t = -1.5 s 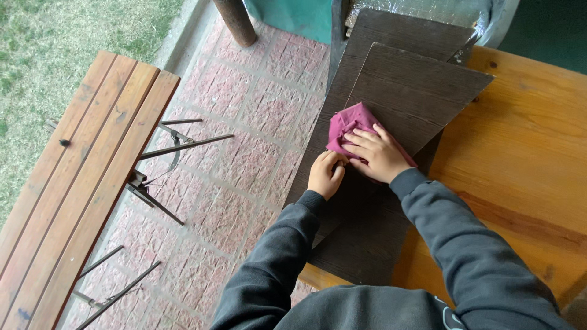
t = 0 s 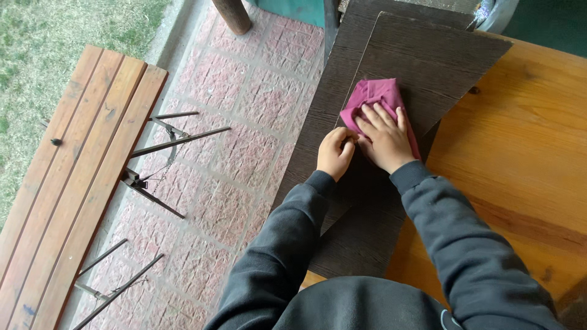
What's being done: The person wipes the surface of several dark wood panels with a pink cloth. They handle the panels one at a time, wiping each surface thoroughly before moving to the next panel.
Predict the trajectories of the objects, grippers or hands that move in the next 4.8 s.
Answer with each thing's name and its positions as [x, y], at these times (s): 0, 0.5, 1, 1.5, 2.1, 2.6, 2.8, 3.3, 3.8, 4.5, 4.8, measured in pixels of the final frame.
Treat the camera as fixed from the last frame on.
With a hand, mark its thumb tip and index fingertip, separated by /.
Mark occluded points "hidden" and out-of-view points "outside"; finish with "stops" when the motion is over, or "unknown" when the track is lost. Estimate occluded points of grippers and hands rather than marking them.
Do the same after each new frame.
pink cloth: [376, 108] [367, 114] [364, 114] [361, 114] [359, 120] [366, 126] [374, 120] [367, 132] [369, 131] [357, 160] [359, 152]
triangular dark wood panel: [410, 78] [405, 84] [403, 84] [403, 84] [401, 83] [402, 86] [401, 86] [402, 101] [402, 106] [404, 114] [400, 116]
left hand: [351, 140]/[356, 138] [342, 165]/[349, 162] [343, 168]/[348, 167] [343, 169]/[348, 168] [343, 169]/[347, 167] [342, 169]/[346, 168] [342, 169]/[346, 168] [337, 183]/[342, 179] [339, 209]/[342, 200] [337, 218]/[340, 210] [337, 220]/[339, 213]
right hand: [360, 132]/[358, 114] [353, 139]/[351, 120] [348, 140]/[349, 119] [352, 141]/[345, 125] [349, 153]/[340, 137] [351, 162]/[344, 143] [352, 150]/[354, 129] [345, 158]/[348, 137] [344, 166]/[351, 140] [356, 188]/[343, 177] [355, 177]/[345, 165]

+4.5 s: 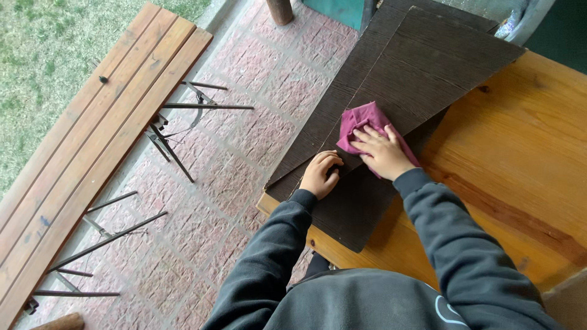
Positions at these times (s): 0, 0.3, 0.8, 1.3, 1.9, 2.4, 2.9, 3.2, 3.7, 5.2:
pink cloth: [366, 128] [370, 123] [370, 127] [354, 132] [346, 141] [342, 143] [340, 148] [328, 155] [326, 156] [310, 185]
triangular dark wood panel: [415, 82] [412, 82] [414, 81] [405, 79] [395, 87] [389, 91] [386, 94] [384, 98] [383, 99] [392, 92]
left hand: [337, 171]/[341, 165] [337, 173]/[340, 167] [333, 172]/[338, 167] [323, 167]/[332, 168] [315, 165]/[324, 173] [316, 184]/[320, 183] [302, 186]/[305, 187] [300, 185]/[304, 188] [298, 201]/[301, 200] [289, 155]/[297, 154]
right hand: [360, 154]/[350, 142] [361, 145]/[354, 132] [369, 149]/[358, 137] [357, 154]/[348, 143] [352, 165]/[341, 159] [349, 167]/[338, 165] [345, 172]/[335, 169] [332, 178]/[322, 173] [328, 180]/[318, 167] [328, 187]/[335, 180]

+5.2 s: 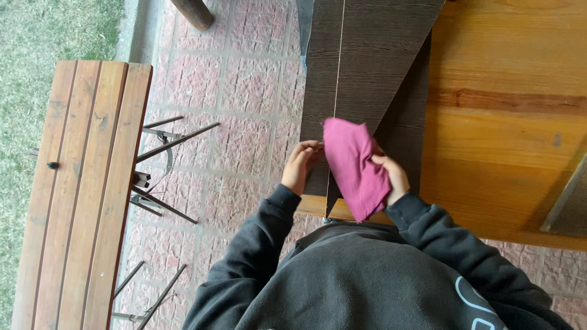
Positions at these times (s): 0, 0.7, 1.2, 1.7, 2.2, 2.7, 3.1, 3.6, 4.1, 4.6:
pink cloth: [355, 167] [370, 159] [400, 161] [482, 170] outside outside outside outside stops
left hand: [310, 149]/[318, 145] [363, 155]/[365, 151] [403, 146]/[405, 151] [465, 164]/[464, 156] outside outside outside [546, 147]/[547, 139] [437, 151]/[445, 145] [341, 163]/[349, 156]
right hand: [367, 162]/[367, 152] [412, 148]/[396, 148] [433, 169]/[428, 157] [570, 178]/[554, 170] outside outside outside outside outside/[566, 154] [455, 162]/[439, 159]

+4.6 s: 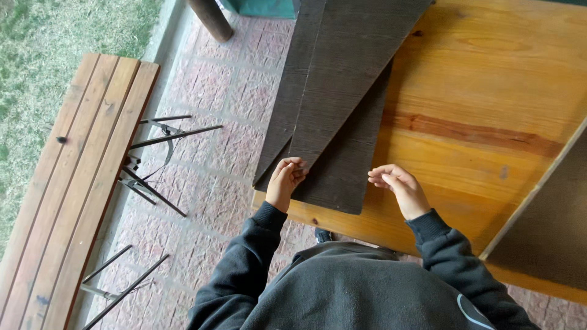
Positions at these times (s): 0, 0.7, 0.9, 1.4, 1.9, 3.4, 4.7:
triangular dark wood panel: [349, 57] [346, 62] [351, 64] [354, 70] [387, 68] [551, 95] [549, 106]
left hand: [291, 165]/[300, 160] [306, 186]/[305, 158] [312, 192]/[313, 165] [312, 192]/[305, 178] [335, 196]/[334, 190] [512, 221]/[499, 209] [515, 234]/[486, 194]
right hand: [384, 175]/[373, 171] [344, 168]/[338, 164] [341, 154]/[334, 155] [334, 152]/[337, 147] [363, 152]/[367, 151] [538, 180]/[534, 174] [554, 192]/[547, 198]

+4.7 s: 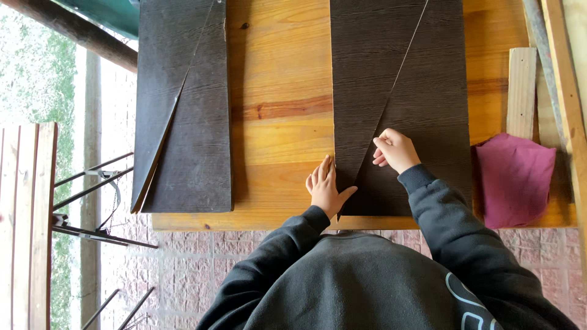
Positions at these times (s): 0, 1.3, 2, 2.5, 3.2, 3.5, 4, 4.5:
pink cloth: [514, 180] [512, 174] [449, 161] [360, 171] [196, 172] [198, 165] [206, 139] [224, 85]
triangular dark wood panel: [369, 60] [371, 37] stops
left hand: [357, 188]/[332, 158] [439, 197]/[449, 203] [422, 191]/[422, 176] [357, 187]/[360, 183] [226, 183]/[226, 184] [218, 172]/[221, 172] [224, 145]/[227, 147] [225, 98]/[227, 96]
right hand: [374, 141]/[375, 147] [519, 198]/[550, 186] [460, 188]/[466, 180] [388, 183]/[387, 168] [203, 176]/[211, 182] [211, 170]/[219, 170] [217, 135]/[227, 134] [229, 85]/[252, 88]

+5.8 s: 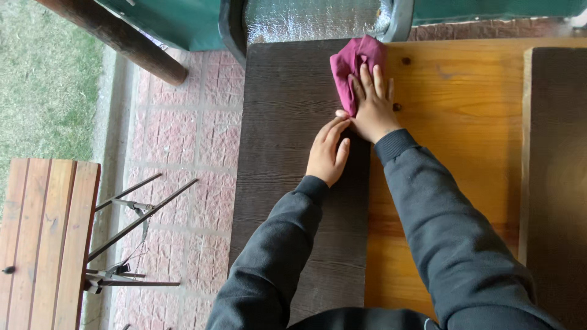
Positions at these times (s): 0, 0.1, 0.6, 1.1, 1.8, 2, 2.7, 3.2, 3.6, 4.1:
pink cloth: [358, 70] [359, 63] [360, 53] [354, 57] [354, 61] [349, 74] [356, 68] [347, 88] [348, 94] [347, 117]
left hand: [346, 137]/[349, 119] [347, 137]/[349, 119] [344, 135]/[348, 115] [350, 137]/[349, 112] [348, 139]/[347, 117] [344, 136]/[344, 113] [343, 135]/[346, 115] [338, 134]/[343, 117] [331, 134]/[341, 128] [320, 175]/[328, 164]
right hand: [346, 119]/[350, 74] [339, 106]/[351, 69] [345, 88]/[350, 65] [345, 87]/[345, 68] [345, 100]/[342, 74] [345, 108]/[343, 81] [344, 106]/[345, 80] [345, 128]/[343, 100] [341, 135]/[340, 107] [343, 156]/[339, 129]

